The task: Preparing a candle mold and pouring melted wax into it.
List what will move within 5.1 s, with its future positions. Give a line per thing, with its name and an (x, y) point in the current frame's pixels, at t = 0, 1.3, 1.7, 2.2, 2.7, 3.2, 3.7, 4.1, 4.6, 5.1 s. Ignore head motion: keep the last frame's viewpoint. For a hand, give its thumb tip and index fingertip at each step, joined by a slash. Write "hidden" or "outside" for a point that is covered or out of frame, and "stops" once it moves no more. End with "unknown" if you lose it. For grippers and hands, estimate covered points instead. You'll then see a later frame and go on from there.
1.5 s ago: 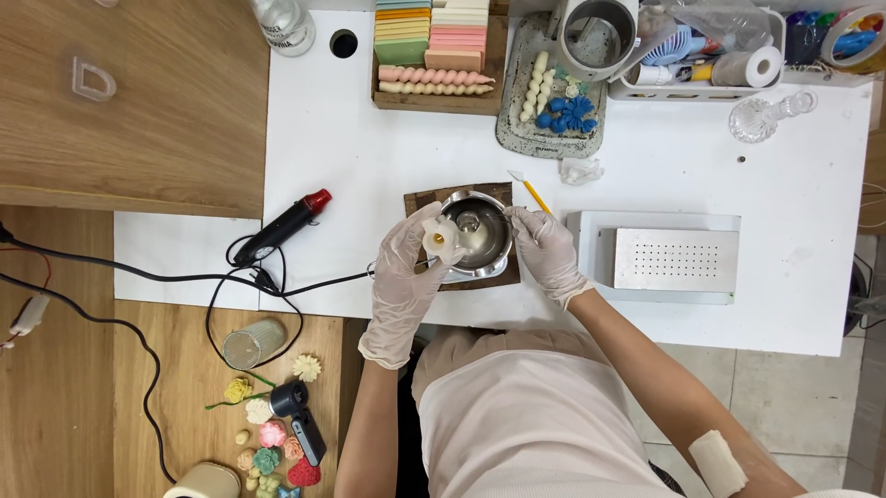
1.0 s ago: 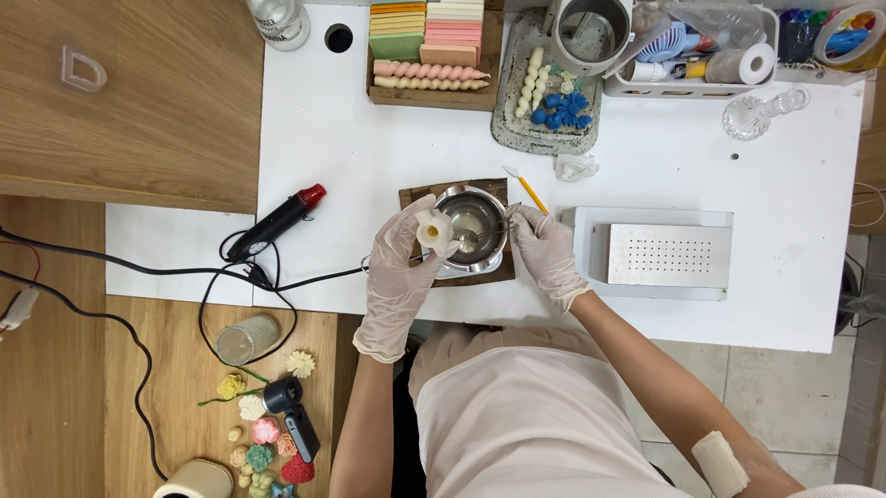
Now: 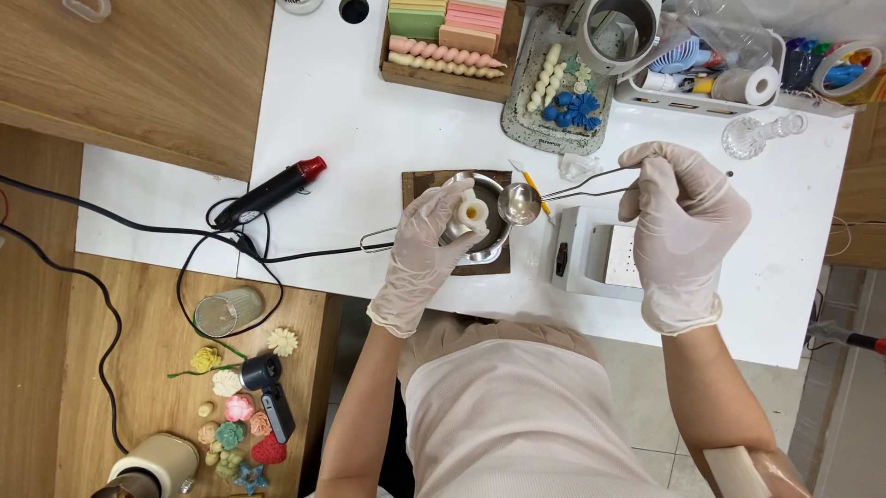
white silicone candle mold: (468, 214) (471, 219) (478, 224) (445, 233) (440, 224) (442, 216) (452, 212) (456, 213) (451, 218) (447, 235)
small metal ladle: (522, 203) (495, 201) (528, 176) (480, 220) (456, 228) stops
cream twisted candle: (554, 84) (554, 84) (554, 84) (554, 84) (554, 84) (554, 84) (560, 72) (561, 74) (586, 162) (517, 195)
left hand: (482, 234)/(468, 182) (487, 238)/(472, 189) (486, 243)/(474, 192) (470, 250)/(444, 201) (467, 239)/(434, 195) (468, 229)/(434, 187) (477, 225)/(439, 184) (479, 228)/(442, 182) (478, 232)/(441, 188) (475, 249)/(437, 206)
right hand: (651, 159)/(628, 160) (616, 203)/(603, 201) (665, 149)/(645, 145) (517, 202)/(516, 195) (531, 199)/(531, 178) (535, 193)/(532, 191) (570, 71)/(568, 63) (560, 70)/(566, 62) (591, 172)/(572, 169) (522, 206)/(515, 193)

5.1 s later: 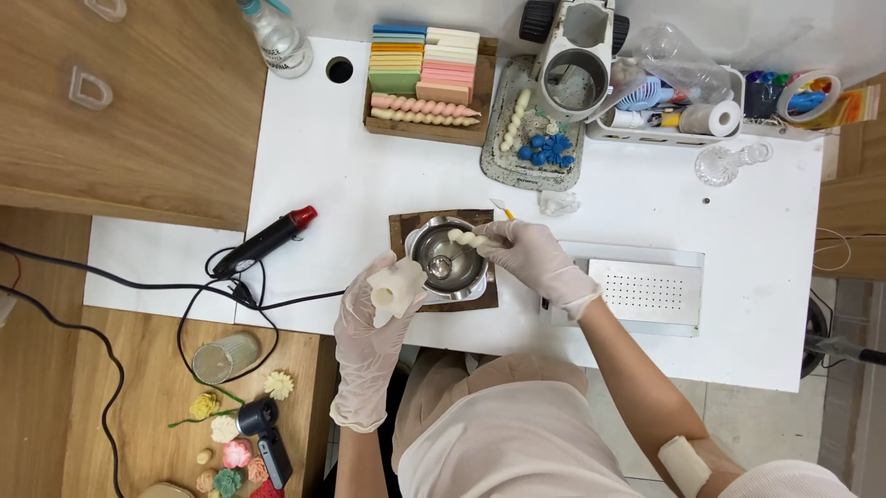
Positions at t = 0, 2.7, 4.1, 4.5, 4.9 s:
white silicone candle mold: (396, 288) (412, 263) (421, 244) (418, 246) (414, 246)
small metal ladle: (440, 267) (440, 267) (452, 263) (455, 253) (455, 245)
cream twisted candle: (472, 241) (452, 260) stops
left hand: (425, 299)/(384, 261) (439, 277)/(409, 236) (443, 265)/(419, 220) (441, 266)/(411, 222) (440, 265)/(411, 221)
right hand: (478, 250)/(474, 237) (729, 402)/(702, 357) (457, 258)/(467, 255) (468, 260)/(466, 247) (477, 250)/(477, 240)

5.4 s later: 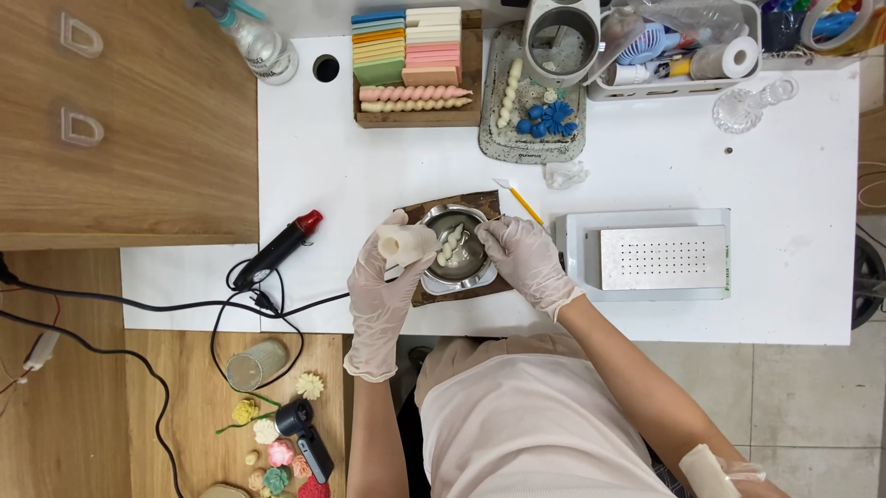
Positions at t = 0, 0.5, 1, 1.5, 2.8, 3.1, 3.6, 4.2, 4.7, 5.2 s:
white silicone candle mold: (404, 246) (411, 246) (408, 246) (408, 247) (416, 248) (421, 250) (417, 242) (434, 229) (414, 216) (416, 216)
small metal ladle: (462, 249) (457, 239) (462, 236) (459, 239) (458, 238) (466, 241) (463, 226) (464, 228) (451, 216) (453, 225)
left hand: (435, 258)/(401, 217) (440, 259)/(406, 218) (436, 262)/(404, 218) (435, 265)/(403, 222) (439, 264)/(408, 219) (441, 268)/(411, 221) (440, 259)/(411, 213) (465, 246)/(423, 209) (439, 235)/(405, 194) (434, 237)/(407, 191)
right hand: (482, 235)/(483, 230) (474, 236)/(473, 226) (478, 234)/(478, 228) (480, 234)/(479, 225) (477, 245)/(471, 234) (484, 238)/(481, 226) (483, 229)/(483, 213) (480, 230)/(478, 216) (465, 216)/(466, 209) (463, 225)/(460, 215)

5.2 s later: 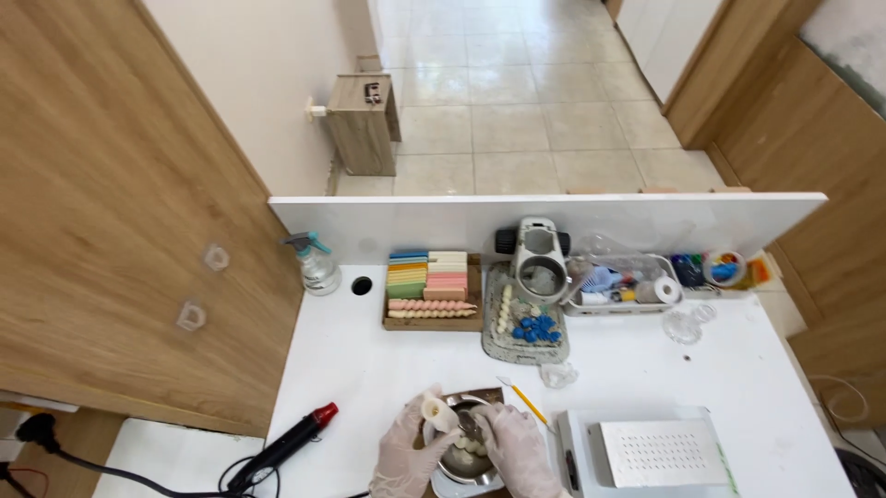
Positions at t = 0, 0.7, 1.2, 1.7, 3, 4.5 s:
small metal ladle: (469, 426) (467, 429) (468, 432) (475, 414) (478, 410) (478, 420)
right hand: (479, 424)/(476, 415) (484, 422)/(483, 415) (485, 424)/(485, 421) (490, 427)/(486, 417) (501, 415)/(496, 409) (485, 410)/(497, 410)

